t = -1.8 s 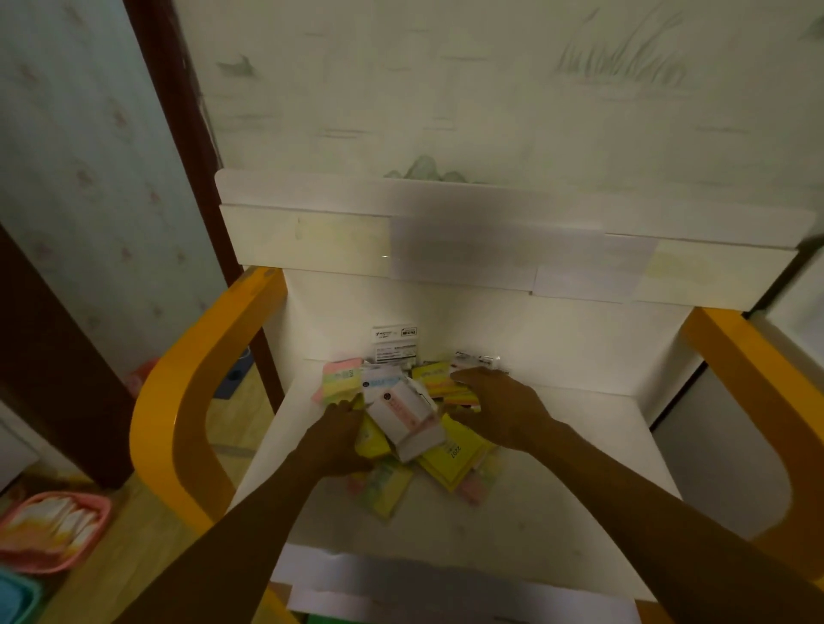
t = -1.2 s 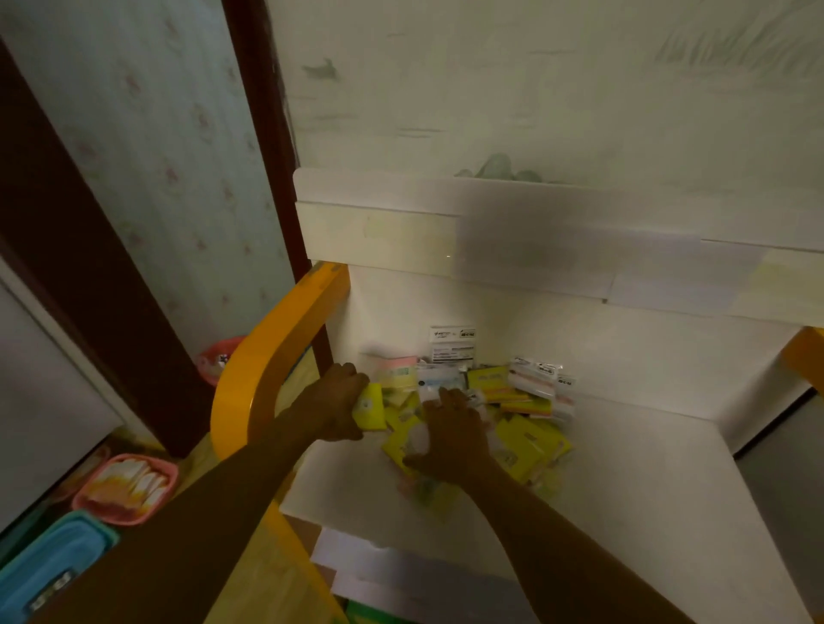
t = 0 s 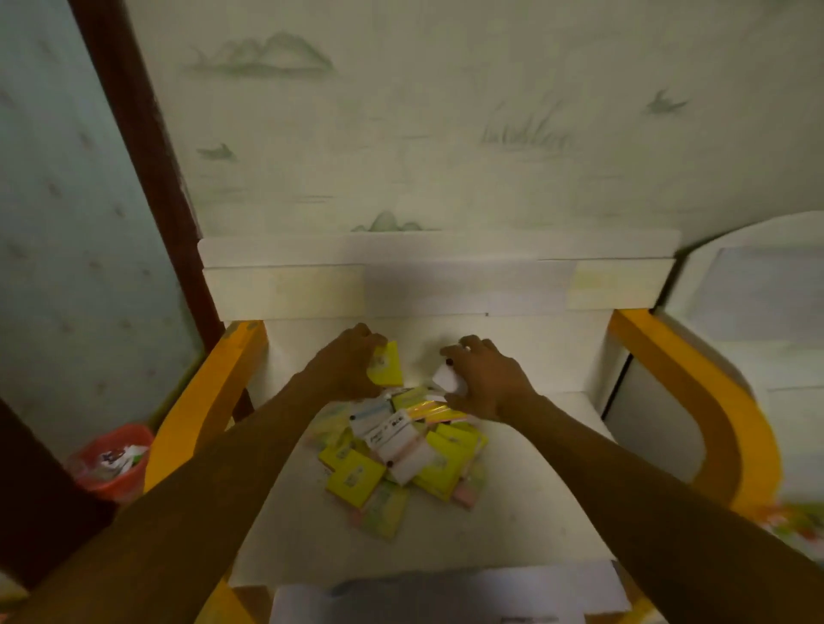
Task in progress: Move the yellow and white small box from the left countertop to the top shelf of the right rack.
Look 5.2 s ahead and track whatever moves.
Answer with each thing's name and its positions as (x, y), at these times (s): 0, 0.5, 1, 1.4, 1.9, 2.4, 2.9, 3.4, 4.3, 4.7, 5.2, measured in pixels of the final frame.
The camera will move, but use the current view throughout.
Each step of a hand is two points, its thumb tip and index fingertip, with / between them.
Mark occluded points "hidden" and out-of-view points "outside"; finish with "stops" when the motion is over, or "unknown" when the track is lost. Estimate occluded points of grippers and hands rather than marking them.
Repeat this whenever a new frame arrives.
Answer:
small yellow box: (385, 365) (561, 359) outside outside outside outside outside outside outside outside outside
white packet with pink stripe: (447, 377) (660, 382) outside outside outside outside outside outside outside stops
left hand: (389, 393)/(386, 339) (548, 388)/(553, 321) outside outside outside outside outside outside outside outside outside
right hand: (447, 397)/(443, 348) (667, 412)/(664, 352) outside outside outside outside outside outside outside outside outside

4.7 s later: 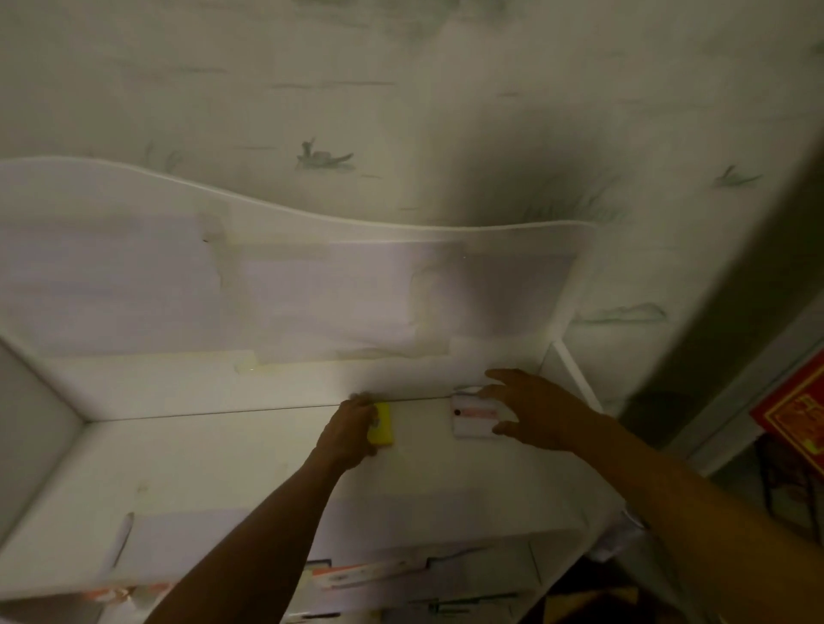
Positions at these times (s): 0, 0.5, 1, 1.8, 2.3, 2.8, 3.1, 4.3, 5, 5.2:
left hand: (375, 453)/(374, 421) (378, 419)/(369, 362) (240, 370)/(224, 293) outside unknown
right hand: (489, 422)/(474, 382) (458, 397)/(447, 355) (311, 355)/(297, 310) outside outside outside outside outside outside outside

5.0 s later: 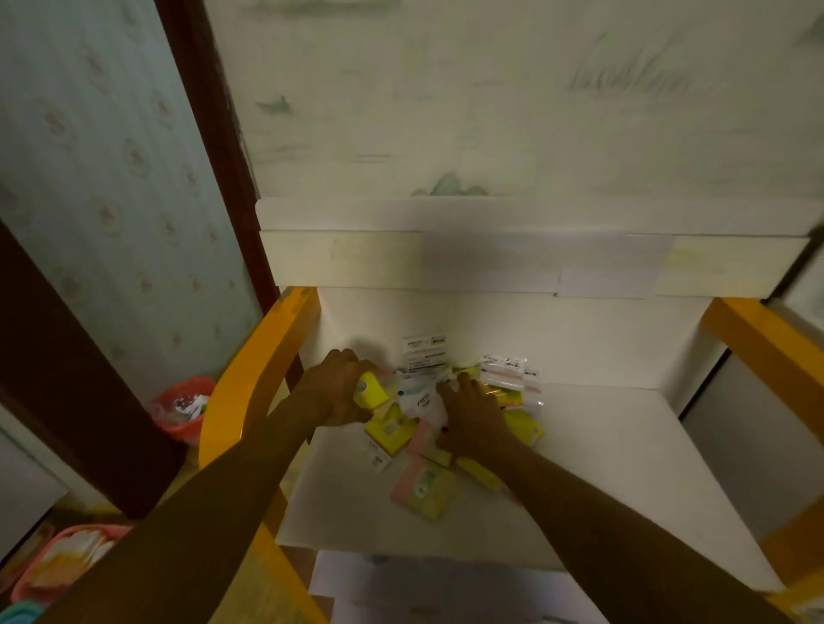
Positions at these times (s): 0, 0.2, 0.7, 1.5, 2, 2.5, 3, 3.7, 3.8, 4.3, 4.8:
small yellow box: (369, 391) (392, 360) (539, 299) outside outside outside outside outside outside outside outside
white packet with pink stripe: (431, 408) (471, 356) (645, 317) outside outside outside outside outside outside outside outside
left hand: (376, 415)/(376, 370) (399, 386)/(396, 326) (547, 332)/(532, 271) outside outside outside outside outside outside outside outside
right hand: (436, 437)/(441, 383) (477, 388)/(481, 336) (653, 353)/(670, 290) outside outside outside outside outside outside outside outside

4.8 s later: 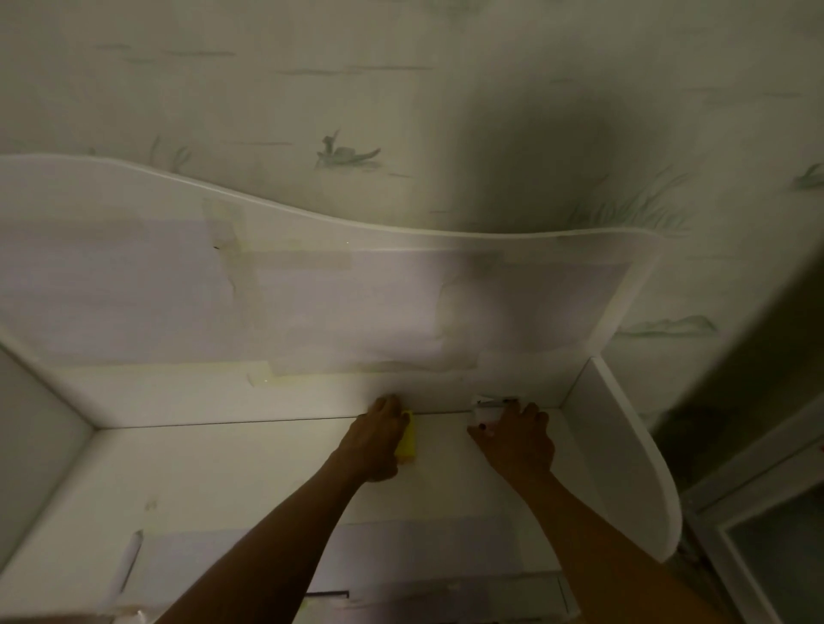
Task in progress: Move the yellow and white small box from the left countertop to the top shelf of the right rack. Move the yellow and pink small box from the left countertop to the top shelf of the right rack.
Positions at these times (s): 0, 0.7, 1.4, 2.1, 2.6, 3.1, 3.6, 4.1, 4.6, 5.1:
small yellow box: (404, 437) (383, 436) stops
left hand: (399, 459)/(404, 413) (383, 390)/(383, 307) outside unknown
right hand: (473, 421)/(515, 399) (469, 347)/(480, 294) outside/(22, 280) unknown

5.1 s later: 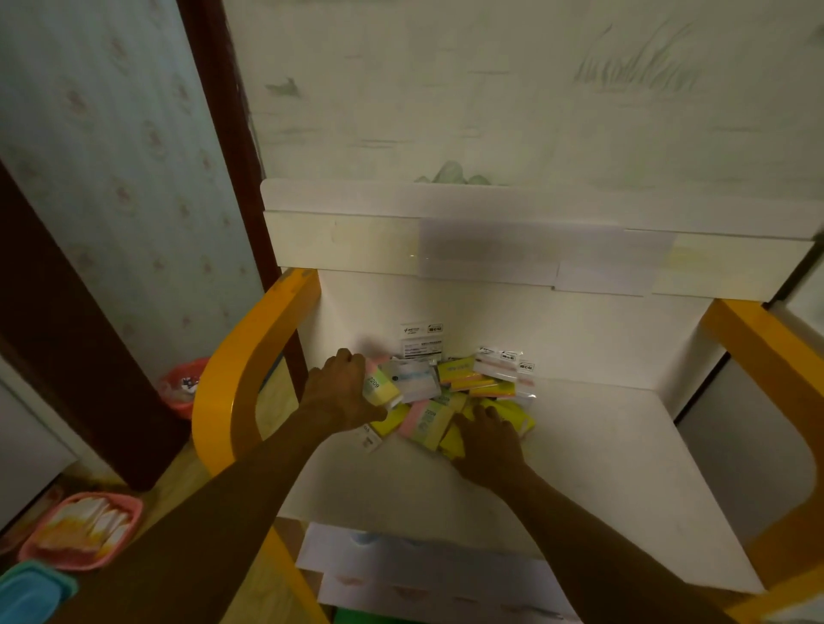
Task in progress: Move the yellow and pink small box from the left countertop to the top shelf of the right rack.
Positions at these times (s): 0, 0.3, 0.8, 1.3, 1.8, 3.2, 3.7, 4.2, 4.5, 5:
small yellow and pink box: (379, 385) (402, 368) (495, 299) (803, 293) outside outside outside outside outside outside
small yellow box: (456, 437) (469, 416) (572, 335) outside outside outside outside outside outside outside
left hand: (390, 409)/(365, 369) (415, 397)/(391, 348) (502, 327)/(482, 277) (819, 332)/(785, 251) outside outside outside outside outside outside
right hand: (451, 455)/(456, 414) (468, 434)/(472, 388) (572, 352)/(584, 304) outside outside outside outside outside outside outside

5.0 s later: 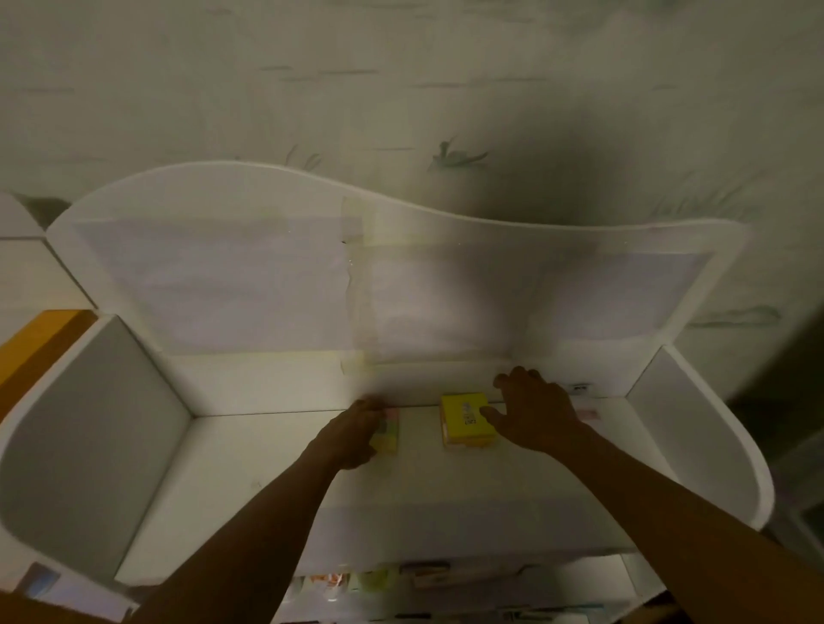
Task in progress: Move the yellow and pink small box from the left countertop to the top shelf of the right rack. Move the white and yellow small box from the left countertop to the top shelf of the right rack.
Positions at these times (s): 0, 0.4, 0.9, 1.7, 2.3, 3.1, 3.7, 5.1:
left hand: (374, 445)/(384, 417) (387, 440)/(386, 392) (337, 358)/(310, 291) outside outside outside outside outside
right hand: (481, 402)/(496, 378) (484, 397)/(497, 367) (412, 348)/(417, 289) outside outside outside outside outside

